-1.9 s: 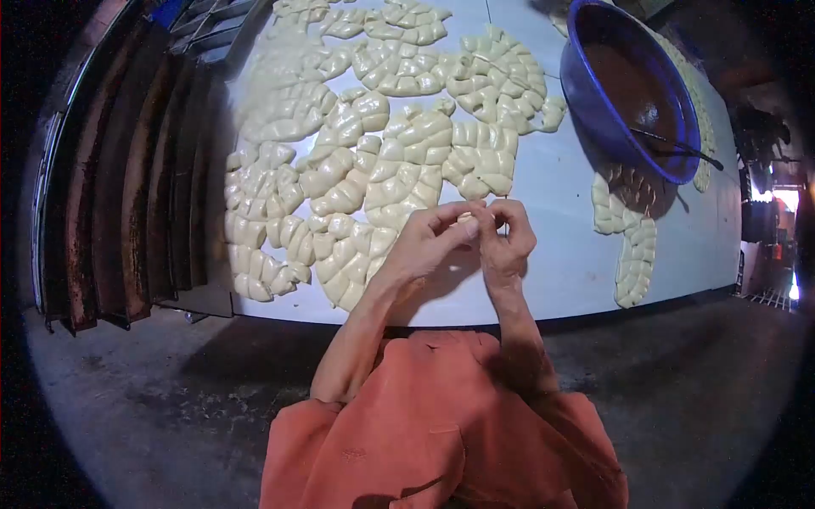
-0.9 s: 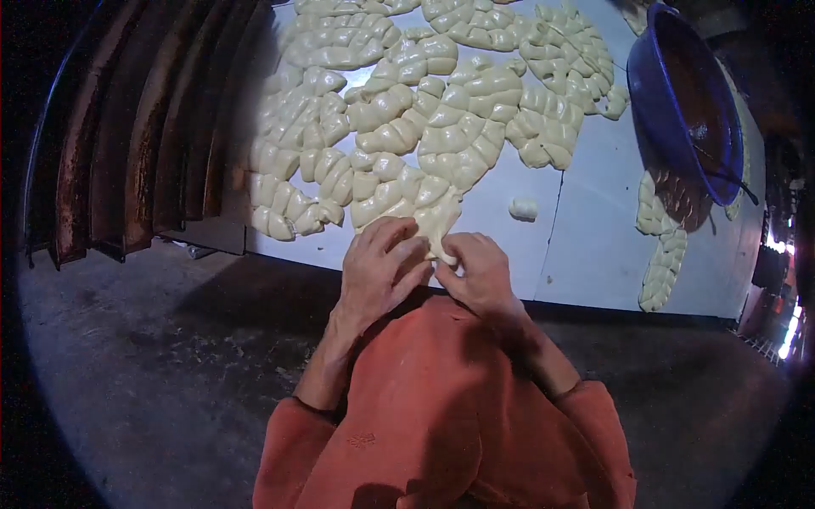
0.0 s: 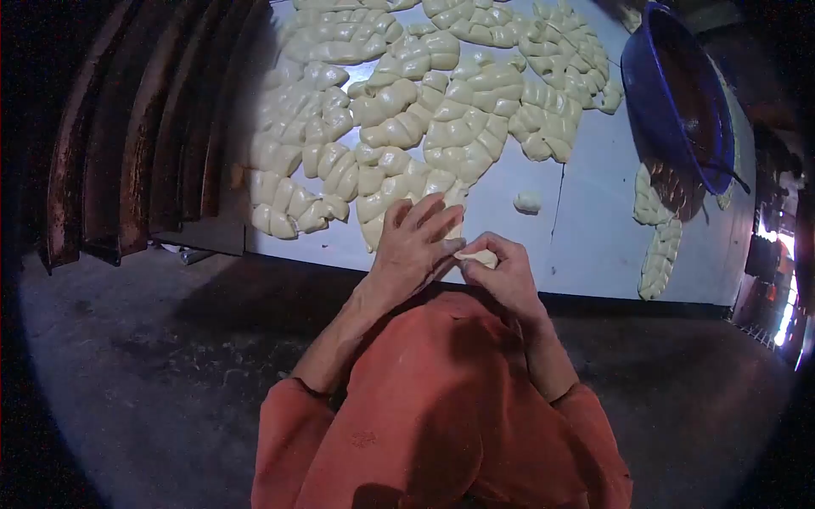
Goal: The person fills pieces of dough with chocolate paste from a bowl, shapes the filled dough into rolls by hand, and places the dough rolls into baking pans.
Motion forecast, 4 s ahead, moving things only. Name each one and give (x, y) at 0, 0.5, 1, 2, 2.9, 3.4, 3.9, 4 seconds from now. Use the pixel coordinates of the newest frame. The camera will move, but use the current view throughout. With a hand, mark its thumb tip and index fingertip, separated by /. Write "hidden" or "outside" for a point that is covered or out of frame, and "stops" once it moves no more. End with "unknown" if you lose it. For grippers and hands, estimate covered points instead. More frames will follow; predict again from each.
small pale dough piece: (479, 258) (578, 242) (567, 211) (667, 124) (592, 127) (556, 139) (554, 150) (557, 153)
left hand: (451, 254)/(462, 230) (457, 269)/(480, 229) (574, 214)/(562, 178) (628, 185)/(620, 170) (574, 111)/(573, 111) (561, 102)/(558, 107) (558, 135)/(563, 131) (566, 142)/(573, 136)
right hand: (465, 259)/(467, 250) (605, 261)/(593, 212) (574, 212)/(582, 201) (671, 118)/(667, 121) (612, 133)/(613, 111) (564, 139)/(561, 117) (563, 138)/(579, 129) (571, 136)/(582, 136)

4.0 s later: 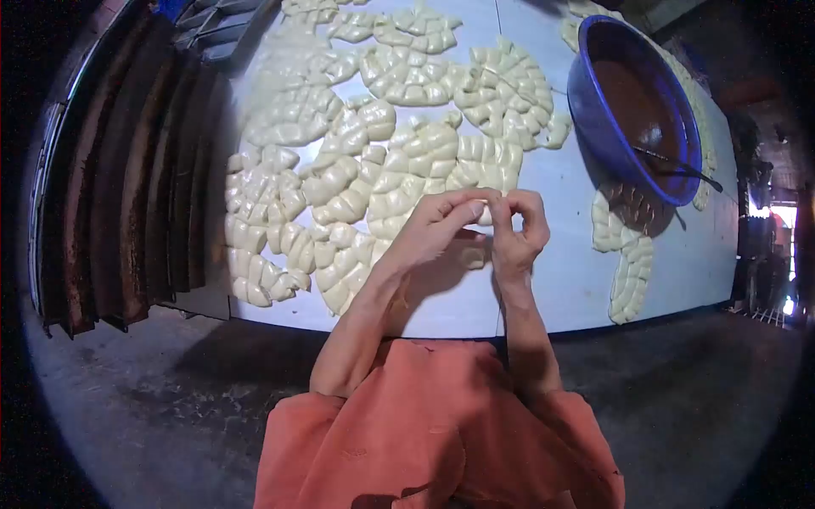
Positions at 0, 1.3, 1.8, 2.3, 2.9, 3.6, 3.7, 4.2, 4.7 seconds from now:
small pale dough piece: (483, 213) hidden hidden (460, 282) stops
small pale dough piece: hidden hidden (407, 285) (407, 299) (402, 301) (409, 287) (407, 295) (414, 306) (435, 268)
left hand: (484, 204)/(496, 194) (350, 281)/(343, 269) (384, 269)/(401, 247) (389, 275)/(393, 268) (369, 281)/(394, 237) (391, 309)/(402, 247) (393, 307)/(402, 246) (395, 303)/(398, 288) (401, 317)/(402, 252)
right hand: (493, 195)/(504, 192) (407, 281)/(423, 271) (414, 284)/(418, 274) (406, 293)/(407, 289) (410, 305)/(415, 290) (397, 291)/(407, 269) (397, 303)/(403, 282) (401, 311)/(406, 301) (459, 270)/(447, 245)

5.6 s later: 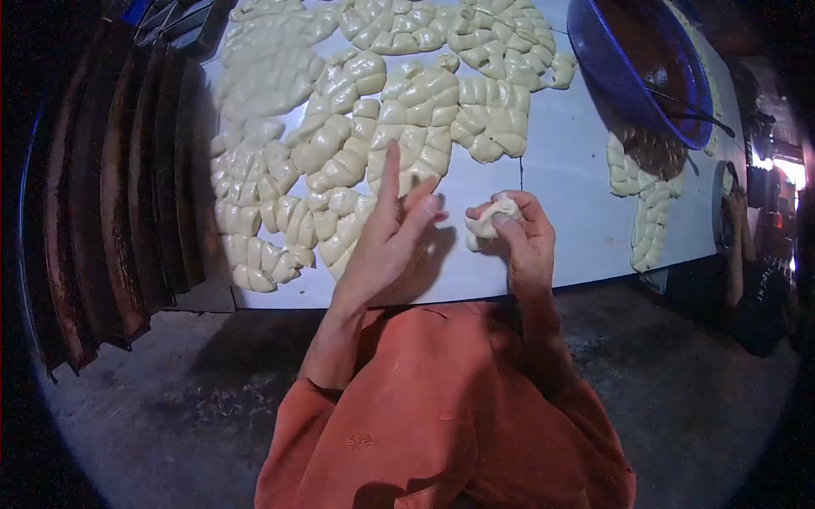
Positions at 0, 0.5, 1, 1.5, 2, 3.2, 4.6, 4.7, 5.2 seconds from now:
small pale dough piece: (492, 220) (413, 260) (430, 258) (464, 233) (473, 219) (626, 73) (489, 146) (481, 141) (483, 160)
left hand: (430, 197)/(392, 147) (386, 254)/(382, 213) (408, 271)/(412, 237) (431, 298)/(416, 218) (461, 233)/(462, 217) (526, 188)/(517, 161) (481, 109)/(481, 111) (475, 113)/(473, 114) (475, 150)/(486, 142)
right hand: (498, 211)/(492, 189) (411, 261)/(412, 237) (420, 261)/(425, 254) (465, 239)/(466, 222) (475, 220)/(480, 201) (627, 76)/(618, 72) (496, 136)/(489, 121) (488, 166)/(482, 130) (492, 144)/(501, 134)

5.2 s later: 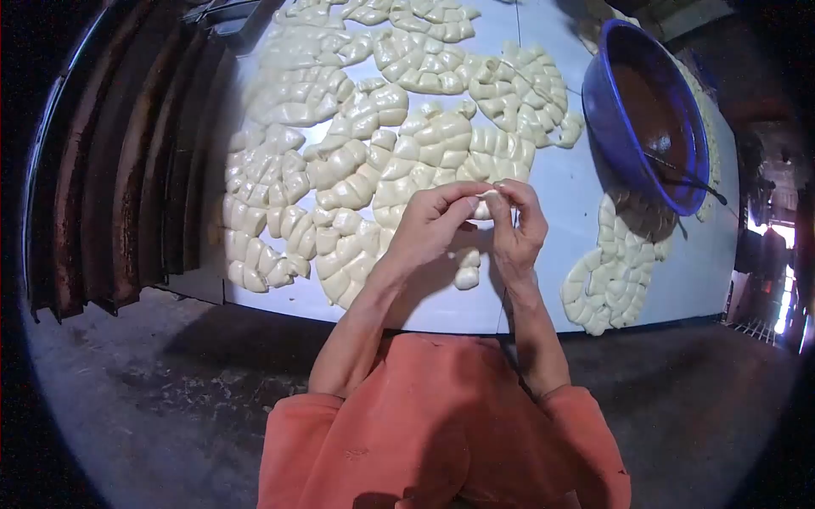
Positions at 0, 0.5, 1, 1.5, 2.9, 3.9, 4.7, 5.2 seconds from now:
small pale dough piece: (483, 207) (498, 252) (483, 277) hidden (493, 273) stops
small pale dough piece: hidden hidden hidden hidden (401, 305) (428, 316) (423, 305) (439, 296)
left hand: (477, 197)/(488, 191) (485, 240)/(480, 219) (468, 277)/(485, 249) (322, 269)/(318, 259) (367, 318)/(364, 298) (400, 320)/(412, 286) (403, 308)/(416, 264) (396, 303)/(406, 295)
right hand: (493, 194)/(502, 186) (505, 263)/(509, 240) (489, 284)/(492, 263) (434, 285)/(439, 267) (422, 311)/(425, 298) (422, 311)/(431, 300) (413, 306)/(424, 294) (410, 346)/(416, 344)

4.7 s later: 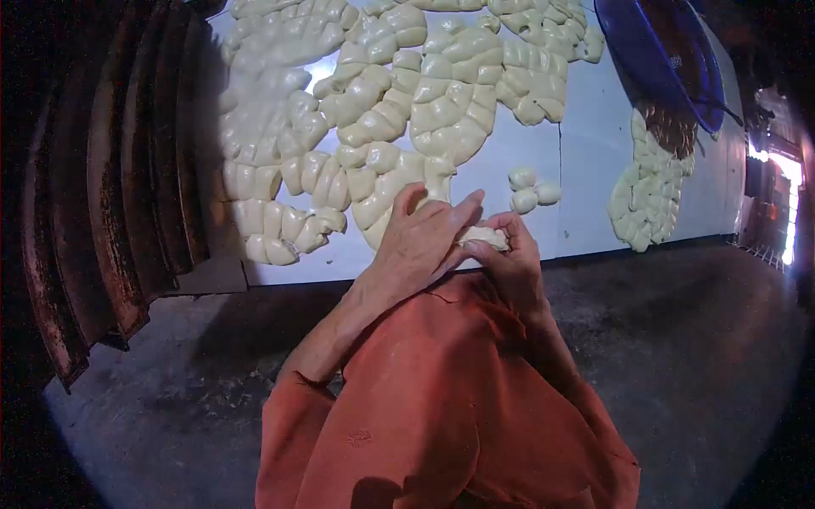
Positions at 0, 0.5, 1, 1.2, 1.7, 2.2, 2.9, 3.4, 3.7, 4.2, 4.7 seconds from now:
small pale dough piece: (483, 238) (505, 223) (532, 205) (551, 205) (627, 195) (689, 77) (695, 77) (602, 112) (577, 106) (580, 118) (568, 151)
left hand: (468, 244)/(481, 190) (453, 241)/(465, 229) (534, 233)/(524, 216) (551, 210)/(546, 210) (659, 205)/(632, 137) (640, 171)/(633, 145) (647, 134)/(638, 122) (580, 98)/(578, 95) (577, 101)/(563, 90) (588, 113)/(577, 105) (585, 157)/(580, 139)
right hand: (473, 240)/(481, 225) (489, 286)/(496, 283) (549, 208)/(550, 188) (570, 208)/(578, 167) (616, 198)/(619, 178) (703, 69)/(696, 62) (706, 62)/(700, 57) (607, 126)/(612, 90) (587, 115)/(590, 98) (582, 138)/(585, 115) (576, 128)/(581, 131)

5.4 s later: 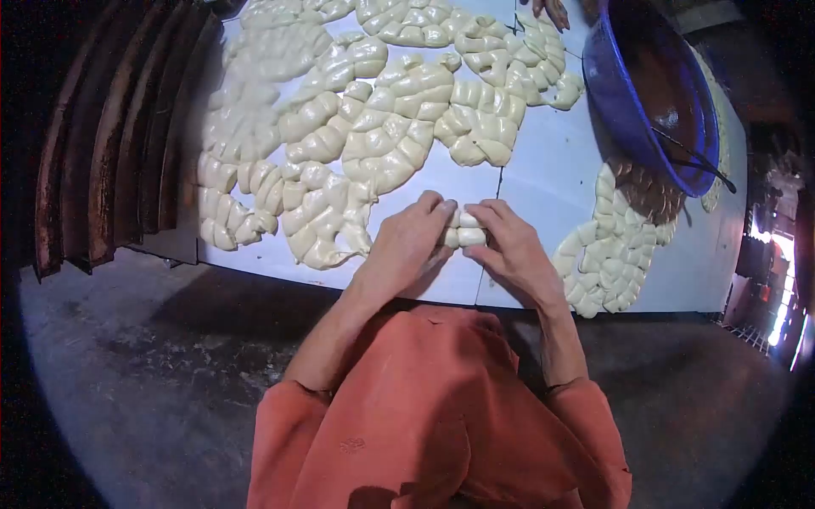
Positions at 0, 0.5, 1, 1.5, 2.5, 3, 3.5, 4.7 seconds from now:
small pale dough piece: (469, 219) (448, 236) (448, 236) hidden hidden hidden hidden hidden
small pale dough piece: hidden hidden (341, 229) (356, 214) (409, 261) (447, 212) (519, 207) (660, 111)
left hand: (447, 243)/(451, 197) (420, 293)/(421, 225) (315, 273)/(306, 261) (318, 264)/(302, 227) (363, 236)/(363, 209) (430, 220)/(435, 213) (540, 207)/(515, 133) (555, 221)/(553, 200)
right hand: (472, 245)/(472, 210) (447, 268)/(451, 221) (350, 245)/(344, 218) (358, 228)/(373, 208) (388, 264)/(398, 244) (446, 209)/(478, 170) (503, 213)/(520, 191) (658, 99)/(651, 98)

